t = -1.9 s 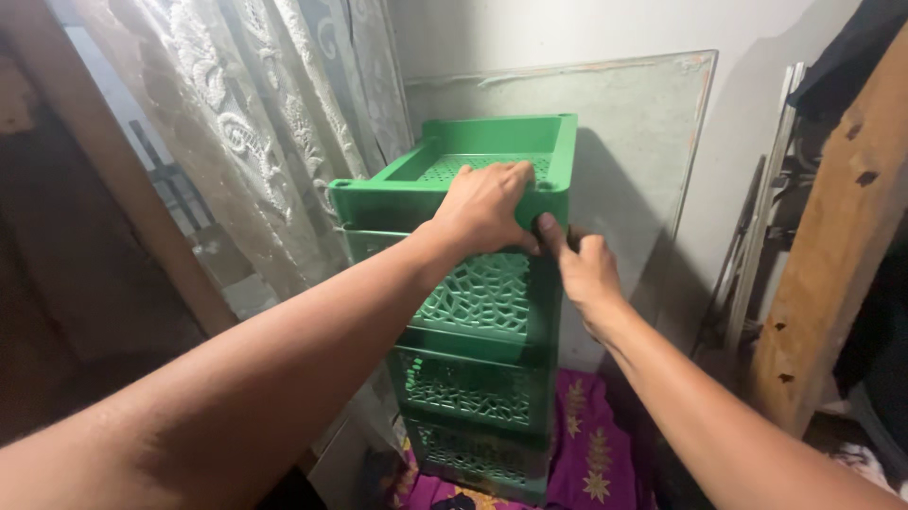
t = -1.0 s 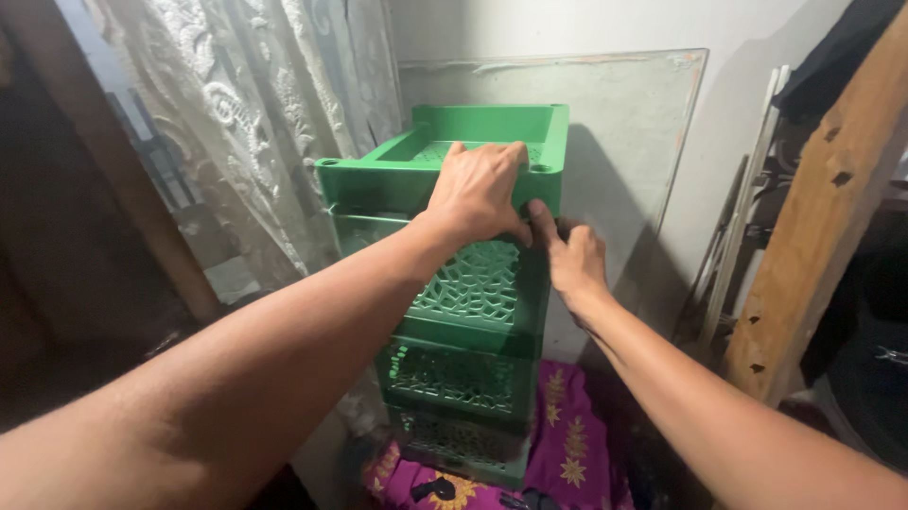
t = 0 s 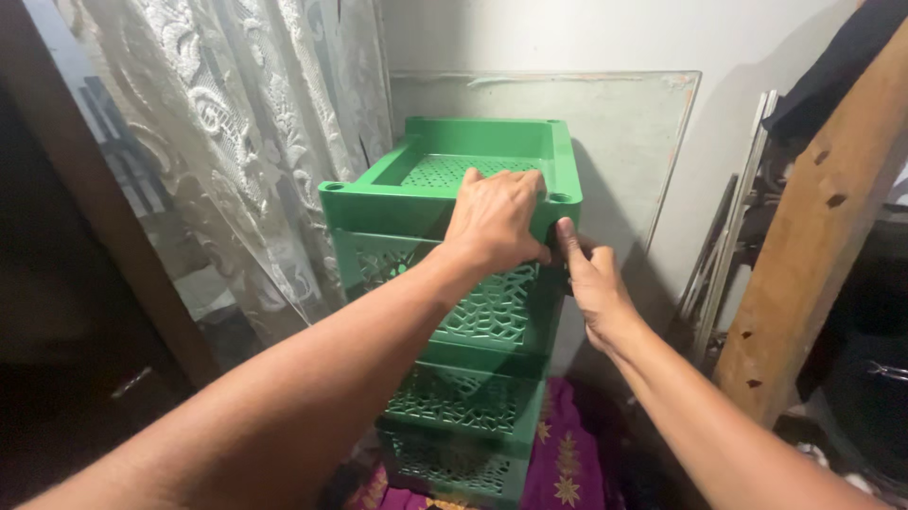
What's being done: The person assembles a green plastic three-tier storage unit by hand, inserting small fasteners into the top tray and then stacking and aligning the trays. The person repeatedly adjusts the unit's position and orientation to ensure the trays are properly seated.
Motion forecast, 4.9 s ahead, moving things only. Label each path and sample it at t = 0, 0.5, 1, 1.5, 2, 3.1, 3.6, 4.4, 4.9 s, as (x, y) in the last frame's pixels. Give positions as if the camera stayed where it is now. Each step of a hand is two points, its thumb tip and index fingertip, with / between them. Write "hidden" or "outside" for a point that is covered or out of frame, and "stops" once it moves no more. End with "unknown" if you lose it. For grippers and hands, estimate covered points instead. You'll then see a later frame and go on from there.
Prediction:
green plastic tray: (463, 173) (469, 172) (463, 179) (463, 179) (466, 169) (460, 161) (455, 163) (453, 155) (451, 151)
green plastic tiered rack: (457, 368) (451, 359) (444, 369) (445, 362) (451, 355) (442, 355) (435, 357) (435, 349) (428, 345)
left hand: (545, 258)/(532, 198) (411, 176)/(355, 138) (374, 200)/(361, 167) (387, 223)/(354, 176) (383, 220)/(359, 168) (333, 189)/(366, 219) (335, 189)/(371, 227) (338, 193)/(366, 214) (335, 196)/(356, 205)
right hand: (564, 222)/(547, 253) (578, 210)/(569, 215) (578, 199)/(585, 203) (567, 224)/(564, 229) (575, 223)/(581, 213) (359, 205)/(379, 163) (368, 220)/(372, 160) (384, 234)/(370, 163) (375, 224)/(370, 159)

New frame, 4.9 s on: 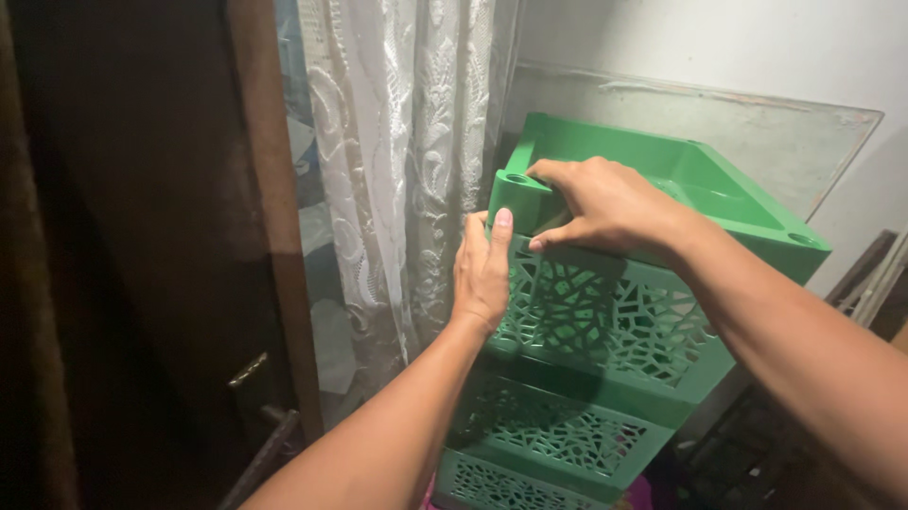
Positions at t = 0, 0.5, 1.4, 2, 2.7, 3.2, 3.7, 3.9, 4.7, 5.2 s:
green plastic tiered rack: (570, 394) (569, 402) (580, 401) (582, 400) (609, 400) stops
left hand: (501, 214)/(499, 226) (512, 214)/(505, 235) (573, 204)/(534, 156) (705, 315)/(724, 244) (701, 312)/(713, 241) (708, 312)/(705, 236) (703, 304)/(714, 237) (699, 301)/(715, 232) (710, 300)/(720, 239) (716, 306)/(723, 235)
right hand: (533, 251)/(532, 182) (532, 254)/(533, 181) (809, 259)/(878, 243) (760, 281)/(720, 297) (741, 276)/(699, 297) (710, 279)/(689, 306) (721, 286)/(700, 307) (727, 284)/(698, 302) (734, 281)/(695, 294) (736, 276)/(692, 295)

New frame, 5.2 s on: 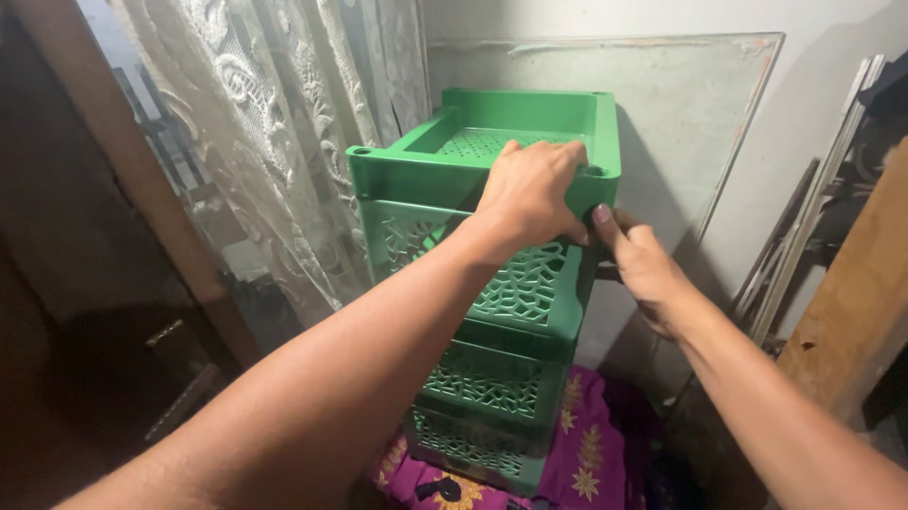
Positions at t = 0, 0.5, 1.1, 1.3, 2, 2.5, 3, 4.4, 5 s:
green plastic tiered rack: (480, 347) (480, 343) (478, 345) (467, 337) (456, 334) (451, 337) (448, 335) (455, 350) (459, 350)
left hand: (581, 242)/(577, 170) (574, 234)/(574, 157) (572, 223)/(577, 154) (509, 209)/(463, 135) (399, 202)/(363, 133) (386, 181)/(385, 140) (385, 172)/(383, 139) (392, 140)/(404, 140) (397, 196)/(379, 143)
right hand: (596, 210)/(575, 235) (588, 216)/(573, 233) (584, 208)/(572, 233) (583, 202)/(588, 233) (596, 195)/(588, 211) (612, 194)/(612, 198) (609, 196)/(613, 194) (590, 167)/(615, 164) (614, 220)/(641, 176)

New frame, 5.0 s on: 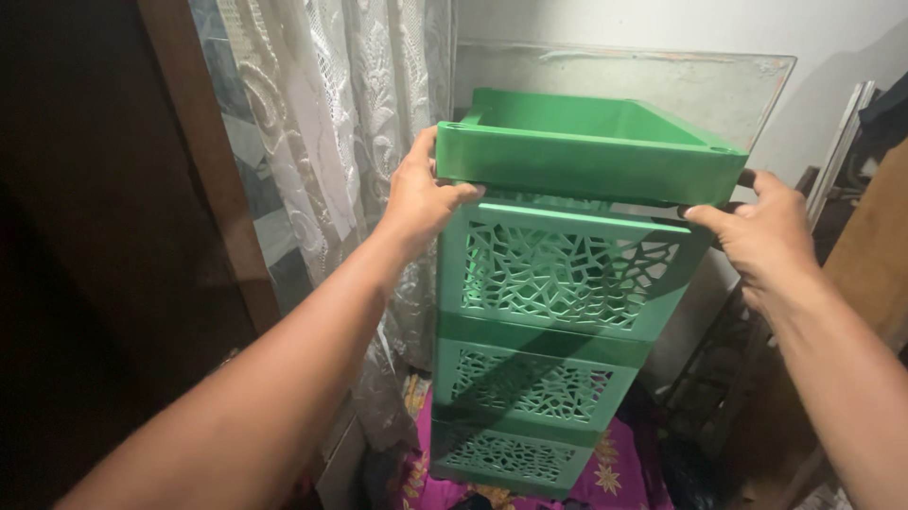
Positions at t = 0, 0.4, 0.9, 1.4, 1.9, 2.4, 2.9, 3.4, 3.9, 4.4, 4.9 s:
green plastic tray: (575, 142) (580, 141) (589, 138) (578, 138) (579, 141) (576, 145) (605, 147) (611, 153) (560, 151) (553, 153) (577, 142)
green plastic tiered rack: (542, 347) (535, 345) (540, 339) (531, 350) (537, 341) (529, 333) (534, 309) (530, 309) (516, 327) (539, 332) (560, 309)
left hand: (477, 193)/(454, 137) (481, 149)/(468, 144) (480, 157)/(470, 135) (473, 175)/(451, 132) (493, 190)/(454, 138) (454, 142)/(443, 162) (458, 111)/(456, 144) (454, 121)/(460, 148) (547, 202)/(446, 171) (630, 283)/(503, 234) (614, 283)/(514, 220)
right hand: (690, 216)/(710, 177) (697, 205)/(715, 171) (719, 185)/(721, 164) (689, 203)/(715, 170) (689, 222)/(703, 172) (735, 180)/(691, 178) (773, 190)/(716, 191) (792, 214)/(719, 214) (701, 240)/(674, 213) (663, 161)/(657, 134) (658, 160)/(650, 145)

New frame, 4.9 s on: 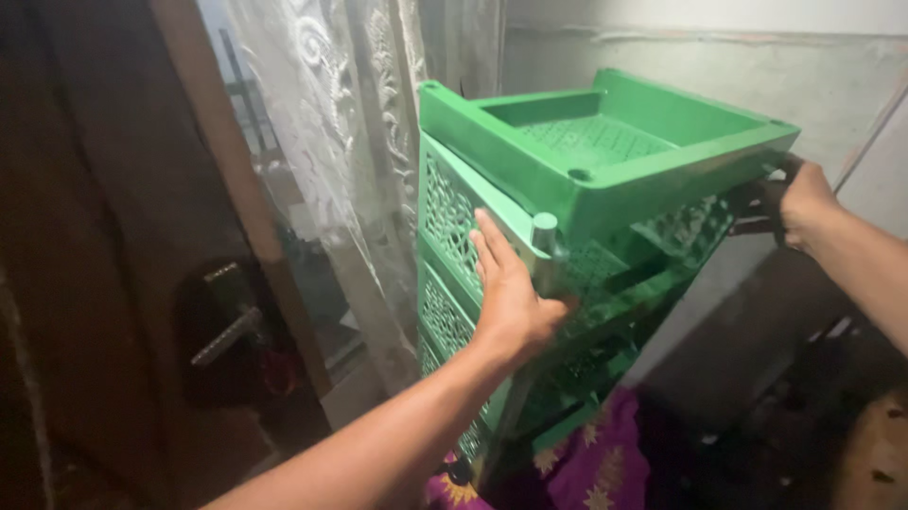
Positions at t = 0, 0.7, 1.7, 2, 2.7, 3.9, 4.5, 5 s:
green plastic tray: (603, 144) (620, 134) (616, 155) (607, 157) (585, 162) (613, 150) (590, 150) (593, 151)
green plastic tiered rack: (546, 319) (552, 318) (523, 315) (521, 314) (522, 333) (553, 331) (538, 305) (539, 305)
left hand: (573, 300)/(472, 212) (491, 264)/(444, 161) (489, 196)/(502, 185) (484, 183)/(497, 162) (674, 245)/(668, 258) (693, 243)/(674, 234) (699, 252)/(669, 260) (691, 242)/(662, 240)
right hand: (748, 179)/(745, 160) (835, 224)/(814, 177) (696, 277)/(751, 275) (671, 280)/(739, 268) (701, 252)/(685, 170) (656, 233)/(685, 182) (661, 240)/(691, 196) (663, 223)/(680, 186)

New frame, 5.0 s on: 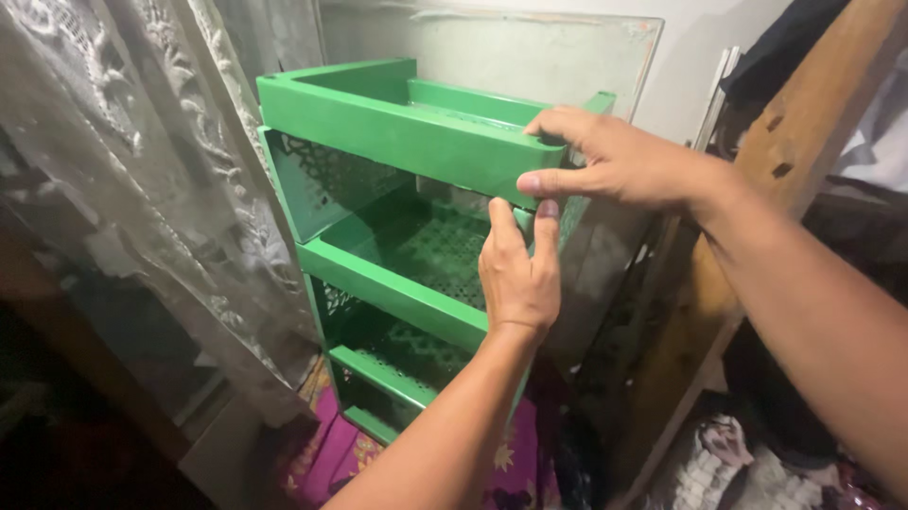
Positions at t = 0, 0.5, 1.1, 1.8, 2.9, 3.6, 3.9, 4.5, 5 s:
green plastic tray: (440, 125) (511, 101) (521, 115) (519, 125) (453, 118) (478, 120) (471, 119) stops
green plastic tiered rack: (426, 297) (507, 286) (541, 305) (546, 313) (443, 287) (466, 297) stops
left hand: (550, 202)/(520, 204) (546, 186)/(524, 191) (516, 192)/(488, 205) (514, 204)/(488, 228) (538, 198)/(520, 232) (551, 203)/(537, 212) (560, 185)/(527, 191) (554, 183)/(524, 193) (550, 180)/(526, 204)
right hand: (525, 190)/(523, 150) (573, 158)/(535, 125) (551, 166)/(509, 122) (525, 197)/(504, 149) (528, 188)/(529, 141) (541, 175)/(526, 132) (539, 164)/(524, 142) (547, 162)/(524, 142) (545, 152)/(524, 137)

